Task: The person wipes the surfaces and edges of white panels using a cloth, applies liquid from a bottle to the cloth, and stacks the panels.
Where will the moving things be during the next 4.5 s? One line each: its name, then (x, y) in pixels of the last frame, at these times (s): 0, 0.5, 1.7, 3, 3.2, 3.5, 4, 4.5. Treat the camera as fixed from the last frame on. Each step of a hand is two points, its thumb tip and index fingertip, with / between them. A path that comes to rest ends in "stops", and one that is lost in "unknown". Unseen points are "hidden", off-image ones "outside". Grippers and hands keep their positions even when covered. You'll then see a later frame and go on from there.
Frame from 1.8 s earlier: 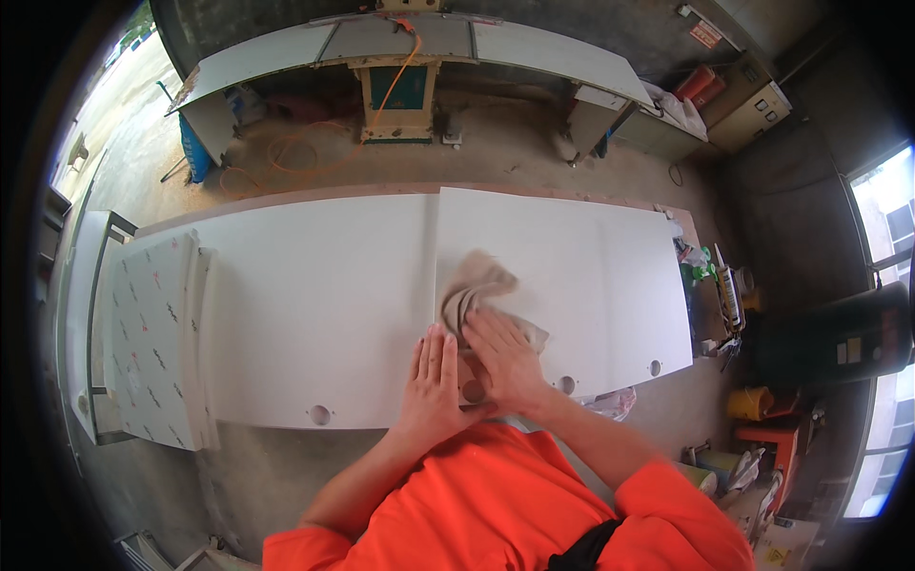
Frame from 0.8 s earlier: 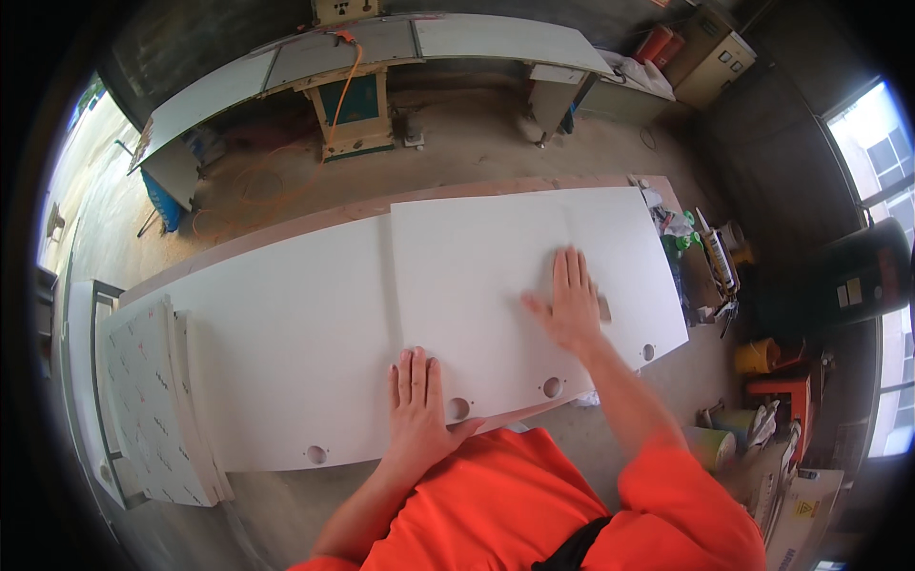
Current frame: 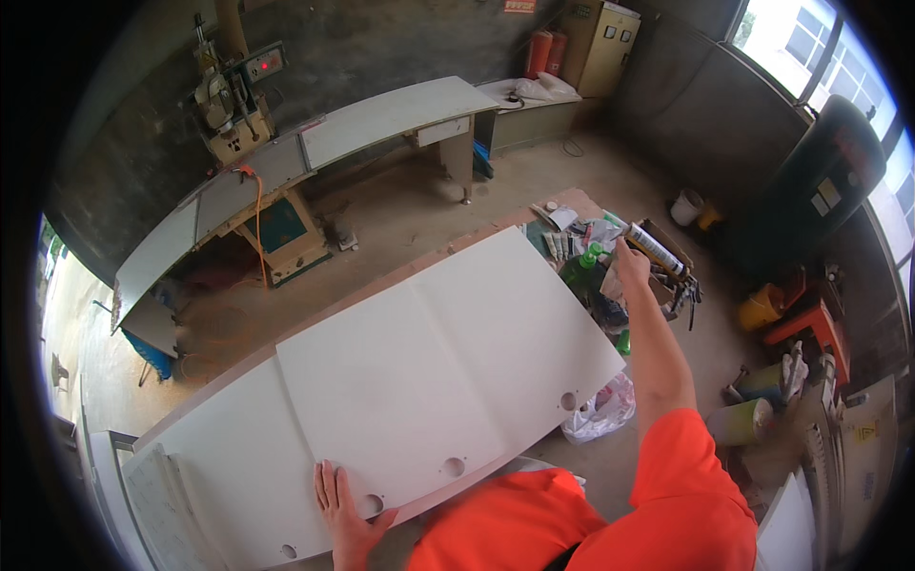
beige wiping cloth: (615, 281) (600, 245) (452, 372) (413, 458) (449, 430) (401, 473) (419, 453) (390, 485)
small white panel with hinge holes and printed film on one side: (383, 393) (378, 403) (383, 403) (375, 397) (367, 407) stops
left hand: (395, 508)/(339, 472) (393, 511)/(340, 477) (398, 509)/(348, 474) (396, 501)/(348, 464) (386, 510)/(348, 468) (384, 520)/(350, 472) (387, 527)/(352, 472) (385, 528)/(351, 473)
right hand: (618, 241)/(619, 254) (588, 244)/(592, 256) (434, 446)/(428, 377) (420, 527)/(402, 468) (433, 514)/(413, 455) (432, 540)/(394, 496) (428, 532)/(392, 487) (422, 543)/(382, 517)

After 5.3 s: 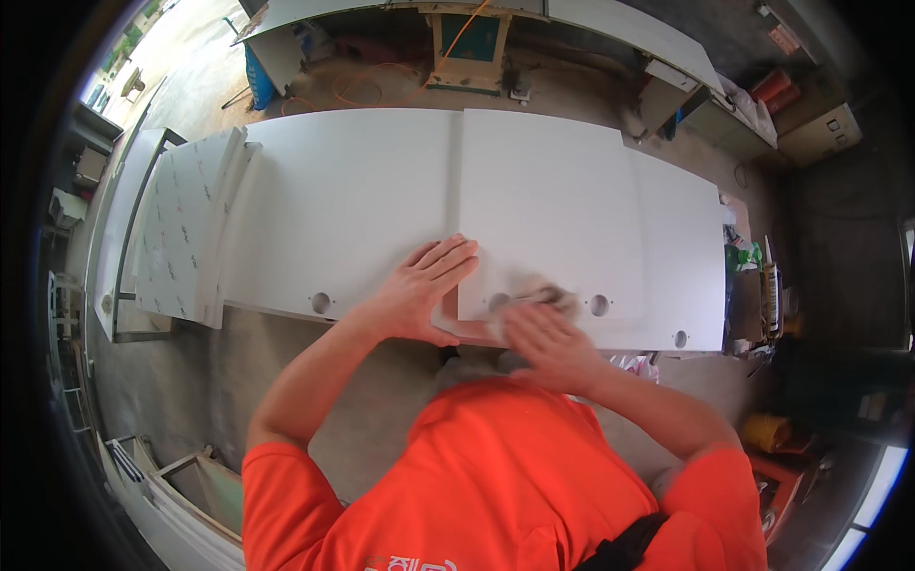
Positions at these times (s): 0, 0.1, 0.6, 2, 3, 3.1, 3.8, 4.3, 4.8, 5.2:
beige wiping cloth: (538, 300) (628, 306) (626, 303) (633, 286) (633, 287) (634, 288) (597, 285) (571, 273) (657, 213) (544, 150)
small white panel with hinge holes and printed film on one side: (548, 214) (548, 213) (549, 217) (552, 209) (550, 212) (551, 210) (506, 231) (360, 210) (480, 232) (478, 270)
left hand: (454, 335)/(475, 259) (457, 336)/(475, 259) (462, 319)/(468, 264) (527, 308)/(535, 277) (542, 310)/(547, 291) (542, 309)/(547, 290) (450, 348)/(405, 305) (289, 294)/(284, 268) (472, 366)/(484, 358) (466, 395)/(458, 340)
right hand: (510, 371)/(508, 322) (575, 366)/(592, 316) (567, 340)/(597, 291) (625, 294)/(634, 279) (614, 294)/(627, 276) (614, 295)/(628, 276) (591, 290)/(596, 267) (586, 244)/(573, 241) (685, 192)/(678, 172) (517, 193)/(535, 152)

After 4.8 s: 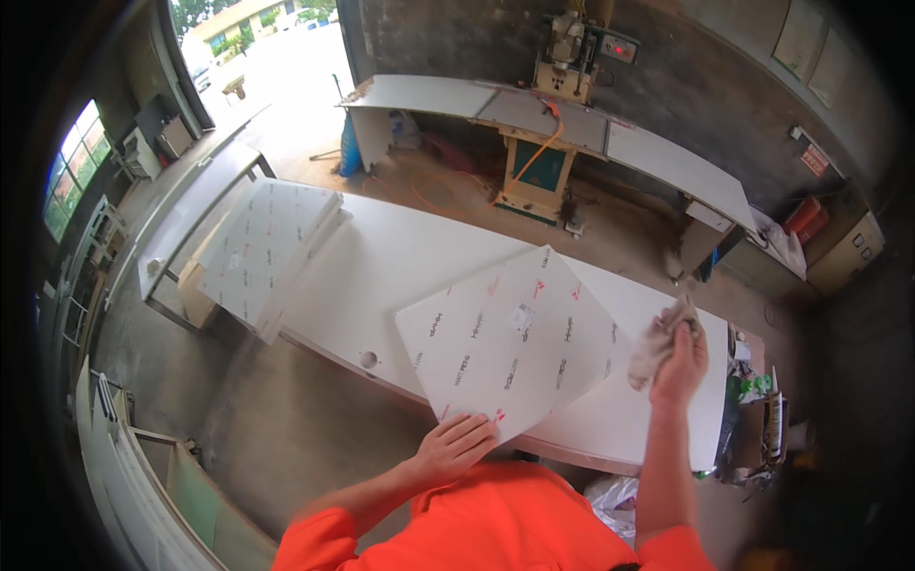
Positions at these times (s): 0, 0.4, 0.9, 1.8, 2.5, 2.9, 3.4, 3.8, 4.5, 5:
beige wiping cloth: (658, 343) (580, 284) (424, 345) (443, 406) (628, 394) (576, 259) hidden hidden (338, 201) (331, 188)
small white panel with hinge holes and printed film on one side: (512, 340) (504, 371) (513, 357) (524, 355) (528, 358) (516, 350) (445, 259) (343, 265) (261, 261) (260, 263)
left hand: (480, 444)/(491, 439) (467, 472)/(473, 422) (467, 461)/(469, 419) (484, 314)/(478, 278) (470, 330)/(463, 288) (472, 321)/(462, 280) (416, 295)/(388, 290) (349, 314)/(353, 310) (242, 316)/(245, 318) (243, 319)/(241, 325)
right hand: (682, 325)/(680, 308) (549, 316)/(570, 285) (395, 399)/(393, 362) (427, 456)/(423, 404) (565, 431)/(600, 386) (548, 276)/(566, 248) (520, 231)/(522, 212) (418, 213)/(418, 207) (323, 193)/(333, 198) (319, 188)/(330, 191)

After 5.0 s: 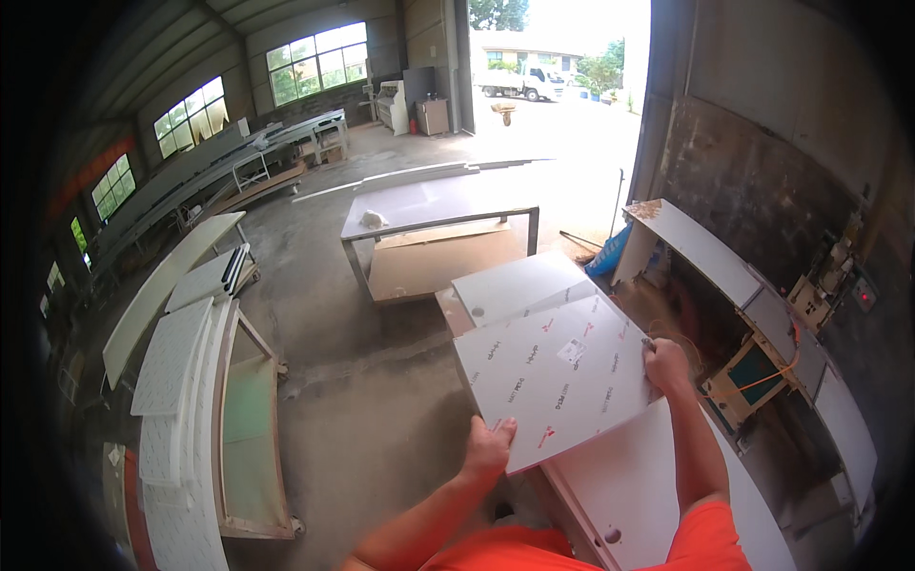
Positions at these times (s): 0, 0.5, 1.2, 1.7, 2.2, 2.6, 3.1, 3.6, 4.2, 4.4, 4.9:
beige wiping cloth: (652, 351) (673, 331) (657, 362) (774, 356) (666, 477) hidden hidden hidden hidden hidden hidden
small white panel with hinge holes and printed film on one side: (555, 377) (559, 366) (561, 364) (562, 368) (569, 366) (576, 368) (575, 367) (562, 341) hidden hidden hidden
left hand: (511, 421)/(496, 417) (517, 406)/(502, 389) (515, 389)/(495, 377) (521, 404)/(517, 408) (527, 399)/(525, 401) (528, 396)/(517, 401) (519, 380)/(543, 390) (534, 391)/(531, 389) (486, 373)/(485, 373) (473, 370)/(472, 371) (467, 372)/(469, 374)
right hand: (645, 346)/(649, 352) (693, 303)/(694, 302) (640, 329)/(642, 344) (784, 337)/(774, 346) (683, 373)/(690, 373) (665, 362)/(657, 360) (672, 373)/(664, 368) (630, 339)/(622, 340) (475, 320)/(474, 326) (453, 324)/(453, 330) (443, 325)/(446, 331)

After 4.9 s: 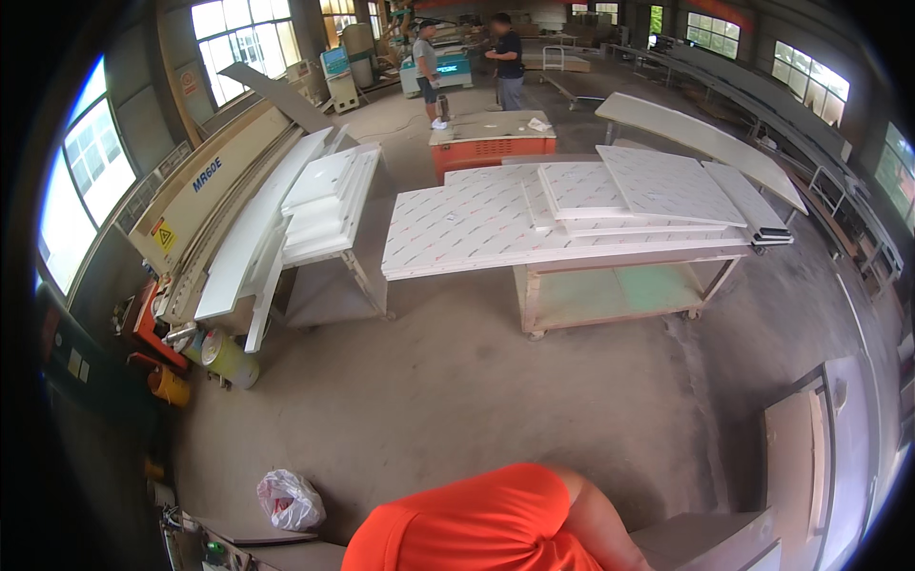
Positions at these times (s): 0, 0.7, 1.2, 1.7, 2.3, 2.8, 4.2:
left hand: outside/(695, 570) outside outside outside outside outside outside
right hand: (752, 539)/(743, 537) outside outside unknown

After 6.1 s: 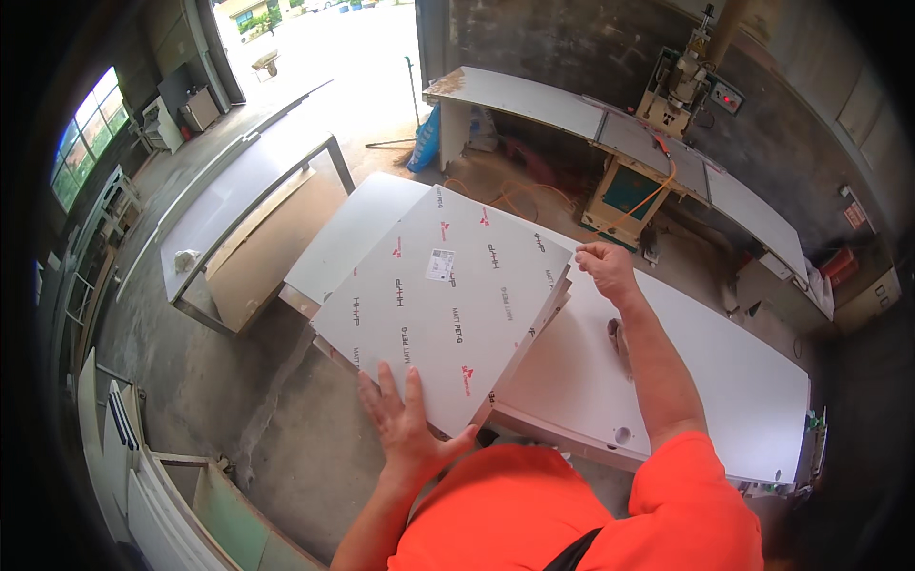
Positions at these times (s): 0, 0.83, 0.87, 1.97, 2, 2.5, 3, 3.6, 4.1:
small white panel with hinge holes and printed film on one side: (443, 303) (437, 298) (437, 298) (438, 290) (439, 308) (448, 301) (444, 303) (456, 289) (450, 289)
left hand: (468, 428)/(410, 374) (465, 427)/(414, 370) (465, 427)/(414, 371) (448, 431)/(399, 375) (449, 429)/(400, 373) (459, 428)/(408, 375) (458, 414)/(387, 372) (435, 366)/(403, 359) (425, 371)/(400, 360)
right hand: (577, 254)/(574, 253) (551, 248)/(551, 249) (549, 250)/(551, 249) (543, 260)/(540, 258) (548, 256)/(544, 255) (562, 242)/(553, 251) (565, 239)/(556, 247) (574, 242)/(569, 241) (563, 245)/(555, 245)

